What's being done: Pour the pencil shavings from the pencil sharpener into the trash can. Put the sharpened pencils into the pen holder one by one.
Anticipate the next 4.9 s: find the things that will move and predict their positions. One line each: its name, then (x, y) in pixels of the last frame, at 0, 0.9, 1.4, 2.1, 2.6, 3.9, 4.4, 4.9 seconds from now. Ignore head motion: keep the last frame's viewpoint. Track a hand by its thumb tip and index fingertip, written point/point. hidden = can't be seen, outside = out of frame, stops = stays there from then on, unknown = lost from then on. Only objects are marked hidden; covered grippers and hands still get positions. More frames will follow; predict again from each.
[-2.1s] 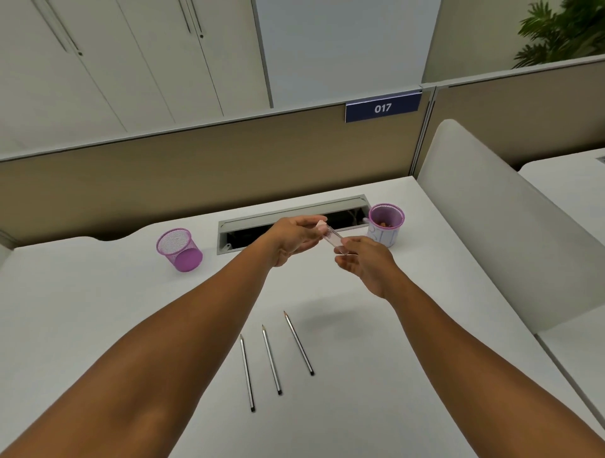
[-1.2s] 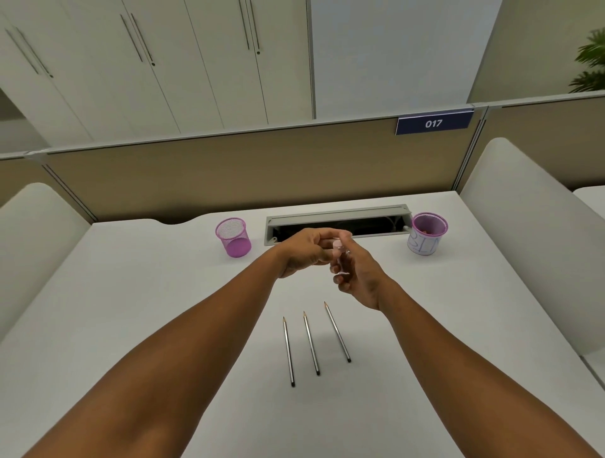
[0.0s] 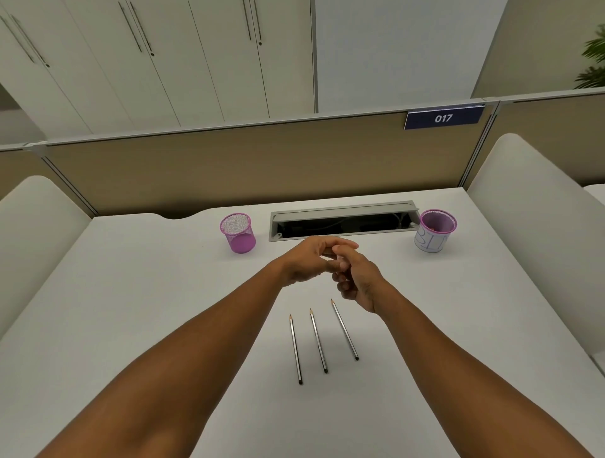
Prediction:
small pink pencil sharpener: hidden (331, 274) (354, 289) (358, 299) hidden hidden hidden hidden
silver and black pencil: (296, 348) (296, 348) (296, 348) (296, 348) (296, 348) (258, 247) (235, 218) (235, 228)
left hand: (346, 264)/(354, 247) (330, 267)/(333, 255) (281, 288)/(279, 281) (267, 314)/(260, 298) (266, 311)/(259, 294) (263, 307)/(256, 290) stops
right hand: (337, 249)/(333, 269) (336, 285)/(337, 275) (357, 300)/(359, 302) (362, 311)/(365, 313) (328, 306)/(331, 305) (258, 230)/(259, 229) (246, 210)/(241, 207) (241, 223)/(239, 221)

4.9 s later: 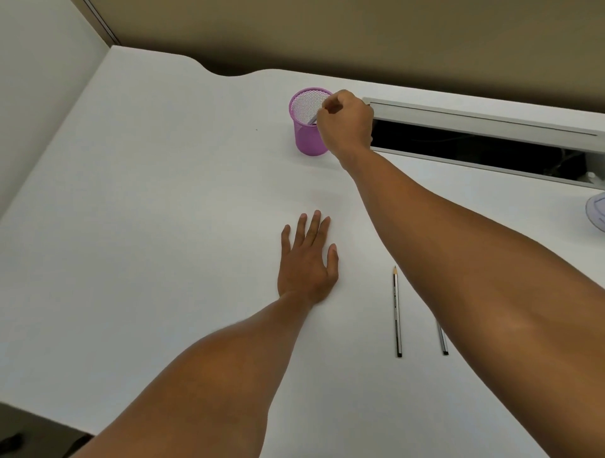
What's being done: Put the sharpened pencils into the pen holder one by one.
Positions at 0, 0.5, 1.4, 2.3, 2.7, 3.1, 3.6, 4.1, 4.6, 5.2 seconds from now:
silver and black pencil: (397, 312) (397, 312) (397, 312) (348, 151) (325, 110) (323, 119) stops
right hand: (327, 110)/(324, 105) (336, 139)/(338, 125) (391, 249)/(394, 248) (367, 132)/(365, 132) (354, 101)/(348, 100) (339, 113)/(334, 111) (348, 136)/(344, 134) (410, 201)/(407, 192) (436, 256)/(430, 249) (437, 286)/(433, 280)

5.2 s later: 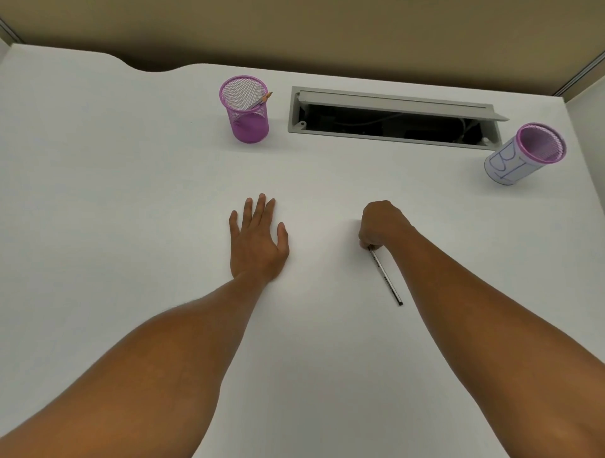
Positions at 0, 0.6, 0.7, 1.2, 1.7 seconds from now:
silver and black pencil: (382, 269) (311, 161) (295, 136) (253, 77) (232, 65)
right hand: (377, 245)/(372, 238) (319, 142)/(316, 134) (311, 119)/(308, 113) (284, 69)/(283, 70) (271, 60)/(269, 60)

